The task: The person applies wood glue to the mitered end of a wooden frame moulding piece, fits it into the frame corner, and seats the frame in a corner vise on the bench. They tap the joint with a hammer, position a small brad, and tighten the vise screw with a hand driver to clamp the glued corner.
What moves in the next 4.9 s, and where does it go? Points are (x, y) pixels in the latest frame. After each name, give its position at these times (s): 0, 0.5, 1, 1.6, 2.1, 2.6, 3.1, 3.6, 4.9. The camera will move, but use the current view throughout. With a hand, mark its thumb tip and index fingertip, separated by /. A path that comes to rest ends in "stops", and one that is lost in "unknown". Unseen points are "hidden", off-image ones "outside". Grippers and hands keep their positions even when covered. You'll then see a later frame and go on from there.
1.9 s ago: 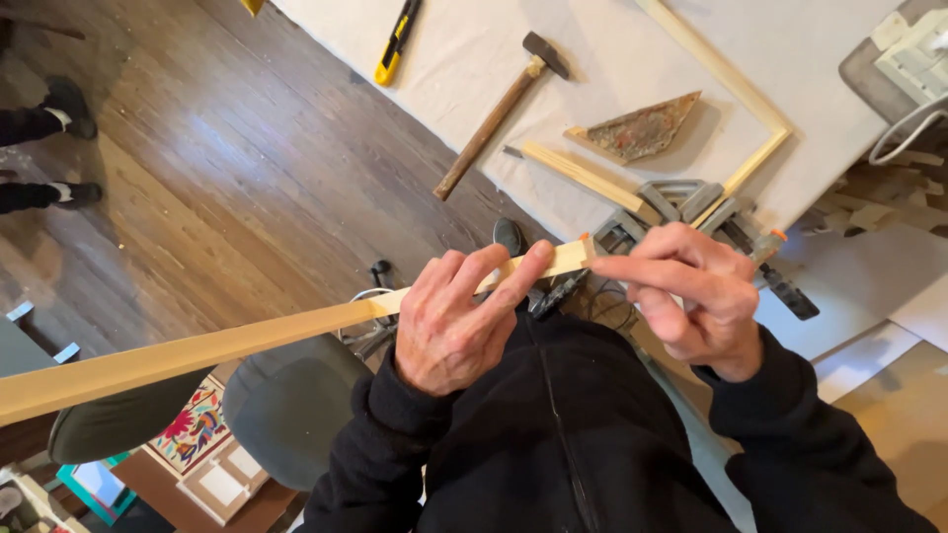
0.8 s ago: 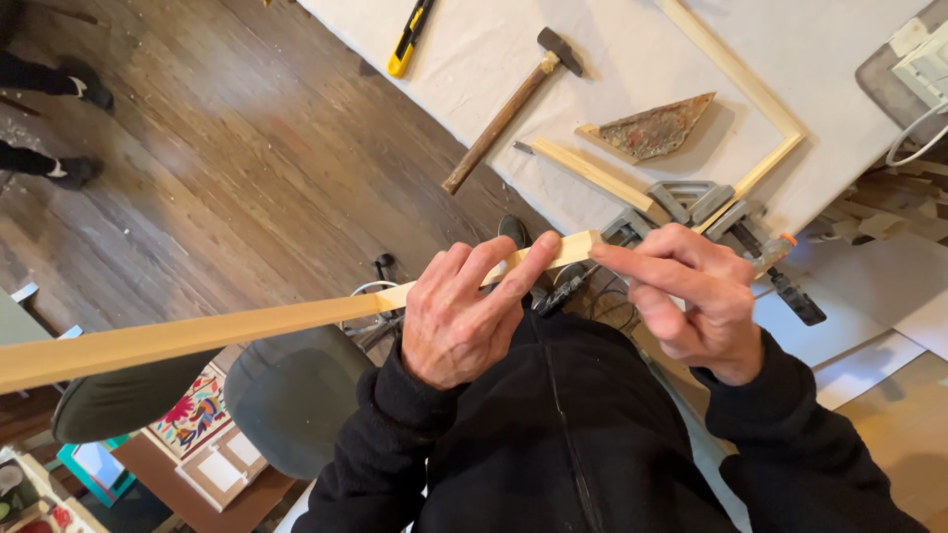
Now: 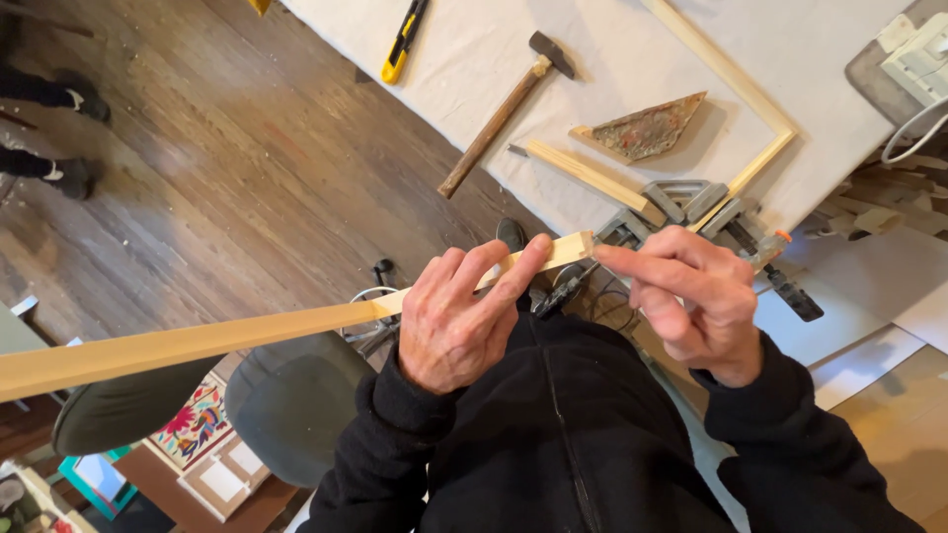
L-shaped wooden frame half: (370, 308) (373, 312) (376, 314) (375, 313) (373, 315) (378, 311) (382, 314) (394, 273) (288, 241)
left hand: (502, 302)/(541, 238) (504, 307)/(543, 243) (503, 305)/(543, 246) (504, 308)/(546, 247) (504, 307)/(543, 246) (505, 311)/(549, 251) (504, 308)/(550, 253) (477, 261)/(526, 224) (383, 241)/(420, 213)
right hand: (644, 280)/(608, 248) (635, 278)/(611, 243) (633, 286)/(603, 249) (645, 306)/(599, 251) (652, 302)/(600, 249) (665, 295)/(623, 234) (646, 311)/(600, 248) (656, 351)/(639, 339) (567, 312)/(571, 286)

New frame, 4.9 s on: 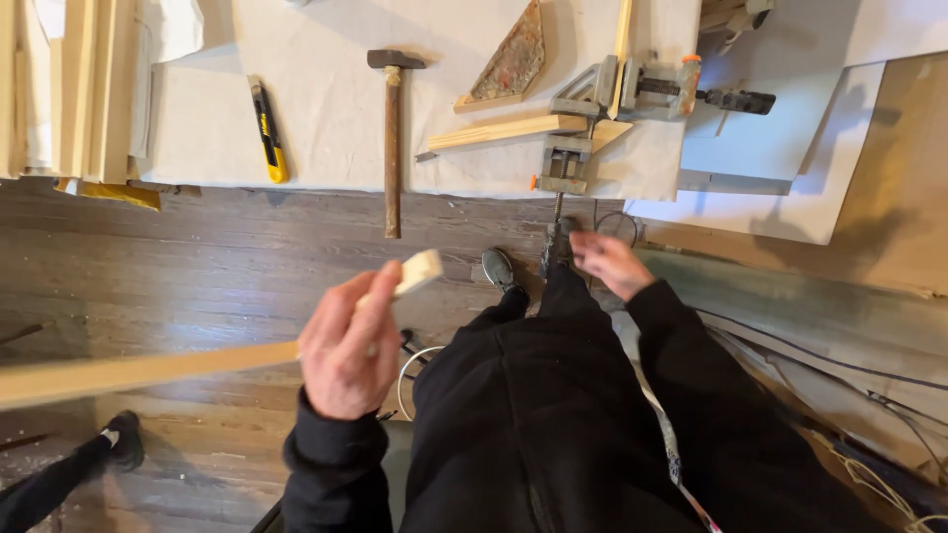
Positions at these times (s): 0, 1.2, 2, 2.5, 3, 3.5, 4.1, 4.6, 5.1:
L-shaped wooden frame half: (289, 352) (404, 122) (472, 113) (468, 104) (452, 128) (463, 122) (473, 116) (456, 121) (456, 121)
wooden-handled hammer: (393, 136) (393, 136) (406, 118) (416, 105) (368, 112) (407, 42) stops
mottled trapezoid wood block: (510, 65) (510, 65) (510, 65) (510, 65) (510, 65) (510, 65) (510, 65) (560, 66) (628, 71)
left hand: (372, 303)/(385, 260) outside outside (415, 89)/(397, 60) (373, 125)/(365, 93) (504, 120)/(518, 104) (521, 116)/(528, 103) (530, 71)/(532, 44) (594, 80)/(611, 48)
right hand: (584, 263)/(574, 239) (595, 131)/(595, 110) (638, 110)/(642, 72) (626, 105)/(625, 88) (591, 127)/(591, 112) (593, 122)/(594, 106) (682, 47)/(707, 14) (665, 64)/(704, 11) (677, 54)/(716, 3)

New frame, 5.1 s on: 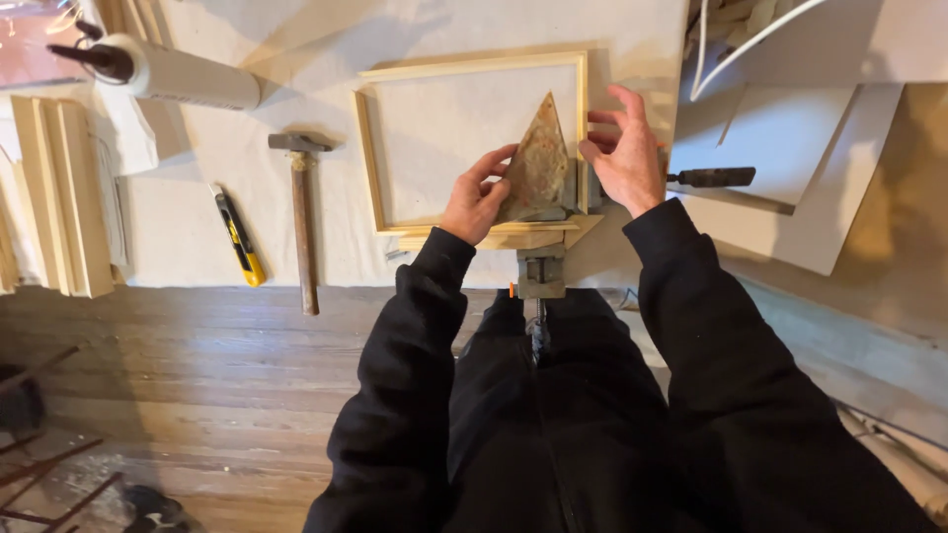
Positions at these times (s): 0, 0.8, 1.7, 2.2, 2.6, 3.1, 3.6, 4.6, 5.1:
L-shaped wooden frame half: (393, 231) (393, 231) (393, 231) (388, 212) (385, 214) (381, 213) (385, 231) stops
mottled trapezoid wood block: (538, 163) (554, 170) (554, 180) (539, 184) (543, 187) (538, 184) (567, 179) stops
short wooden spacer strip: (492, 240) (492, 240) (492, 240) (494, 224) (493, 224) (488, 221) (483, 248) (487, 261) (502, 248)
left hand: (502, 183)/(513, 147) (533, 185)/(540, 140) (538, 188)/(540, 146) (475, 234)/(476, 208) (455, 232)/(484, 205) (455, 234)/(475, 205) (395, 280)/(377, 251) (449, 281)/(469, 257) (477, 274)/(501, 250)
right hand: (582, 141)/(611, 86) (590, 134)/(609, 84) (568, 166)/(576, 110) (560, 213)/(519, 147) (565, 219)/(526, 170) (560, 207)/(520, 157) (618, 250)/(629, 240) (577, 331)/(581, 318) (539, 354)/(562, 314)

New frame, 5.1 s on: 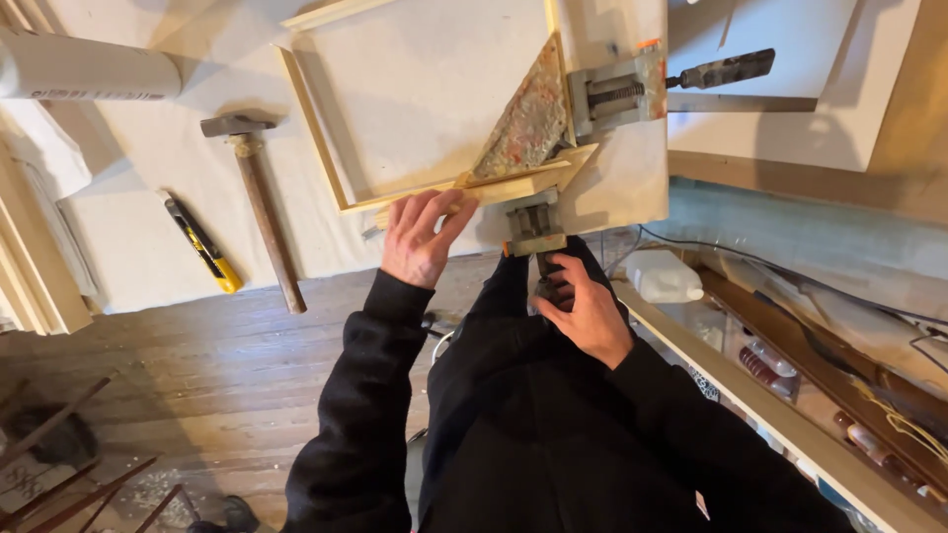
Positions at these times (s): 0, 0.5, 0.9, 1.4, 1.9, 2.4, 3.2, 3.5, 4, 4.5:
L-shaped wooden frame half: (550, 6) (550, 6) (550, 6) (550, 6) (550, 6) (550, 6) (550, 6) (550, 6) (550, 6) outside
short wooden spacer strip: (474, 197) (505, 180) (503, 177) (505, 175) (504, 175) (503, 171) (500, 178) (503, 176) (502, 193) (499, 186)
black vise screw handle: (550, 292) (547, 291) (545, 294) (543, 293) (543, 295) (543, 292) (544, 287) (548, 281) (531, 299) (531, 299)
left hand: (451, 228)/(470, 197) (487, 211)/(520, 181) (526, 194)/(553, 158) (532, 197)/(555, 162) (531, 199)/(551, 163) (530, 194)/(550, 163) (528, 196)/(548, 164) (530, 197)/(550, 166) (554, 204)/(564, 153) (558, 197)/(567, 143)
right hand: (535, 303)/(553, 257) (532, 300)/(559, 257) (532, 303)/(558, 273) (563, 282)/(544, 282) (563, 291)/(546, 298) (552, 294)/(538, 301) (522, 291)/(530, 287) (527, 281)/(532, 300) (594, 64)/(584, 38) outside

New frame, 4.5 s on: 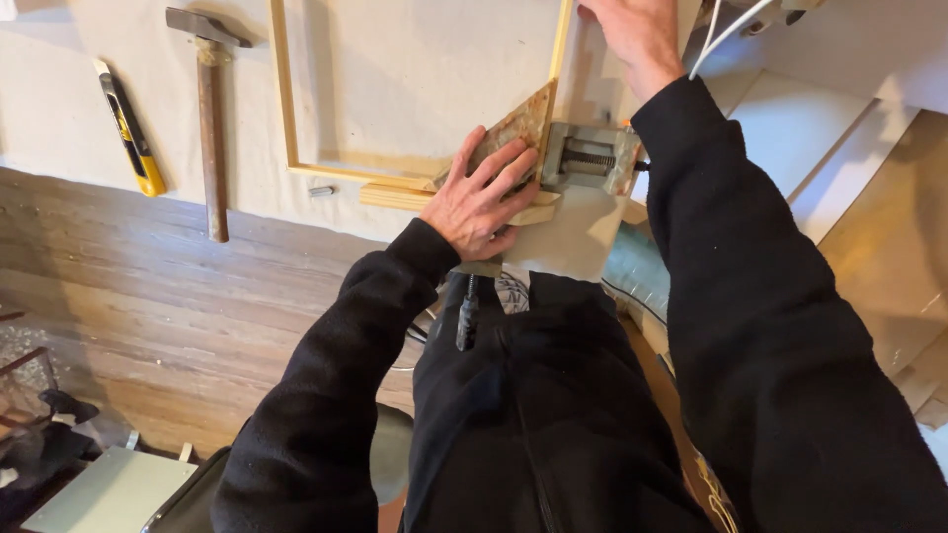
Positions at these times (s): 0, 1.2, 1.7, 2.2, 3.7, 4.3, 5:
L-shaped wooden frame half: (567, 6) outside outside outside (540, 13) stops
left hand: (511, 232)/(532, 184) (512, 217)/(524, 190) (512, 219)/(524, 189) (514, 220)/(520, 194) (507, 215)/(511, 189) stops

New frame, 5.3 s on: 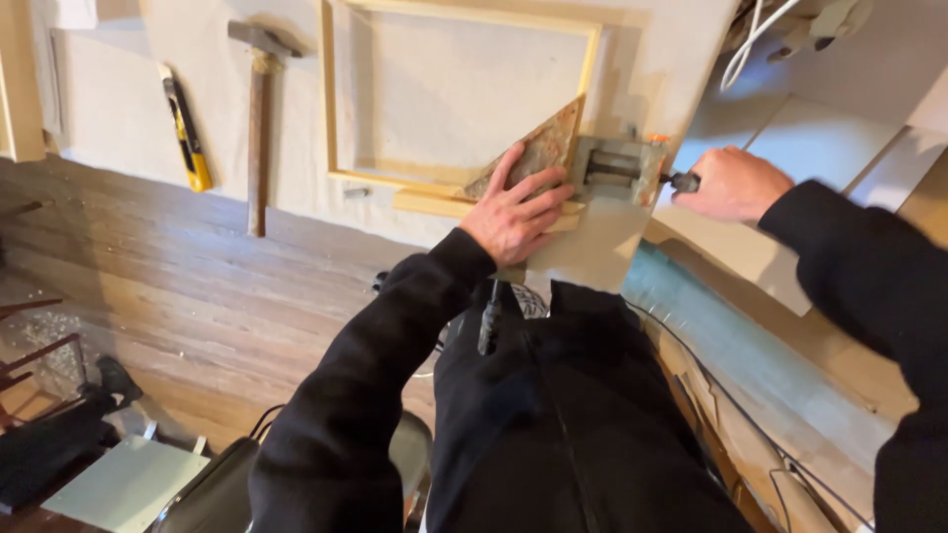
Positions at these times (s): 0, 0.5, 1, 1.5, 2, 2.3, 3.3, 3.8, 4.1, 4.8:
short wooden spacer strip: (484, 209) (558, 235) (577, 227) (571, 226) (569, 225) (564, 226) (472, 217) (467, 217) (465, 216) (454, 207)
black vise screw handle: (489, 329) (489, 329) (517, 327) (510, 332) stops
black vise screw handle: (699, 184) (735, 189) stops
left hand: (542, 239)/(551, 213) (544, 238)/(558, 215) (557, 243)/(572, 213) (552, 238)/(566, 210) (549, 238)/(566, 209) (533, 229)/(565, 200) (414, 188)/(426, 182) (414, 192)/(428, 185) (411, 190)/(427, 185) (406, 188)/(421, 182)
right hand: (678, 198)/(702, 198) (653, 267)/(650, 268) (518, 309)/(499, 327) (517, 331)/(488, 334) (524, 280)/(580, 260) (537, 253)/(576, 234) (544, 248)/(561, 228) (538, 249)/(554, 230) (539, 247)/(555, 226) (556, 197)/(562, 200)

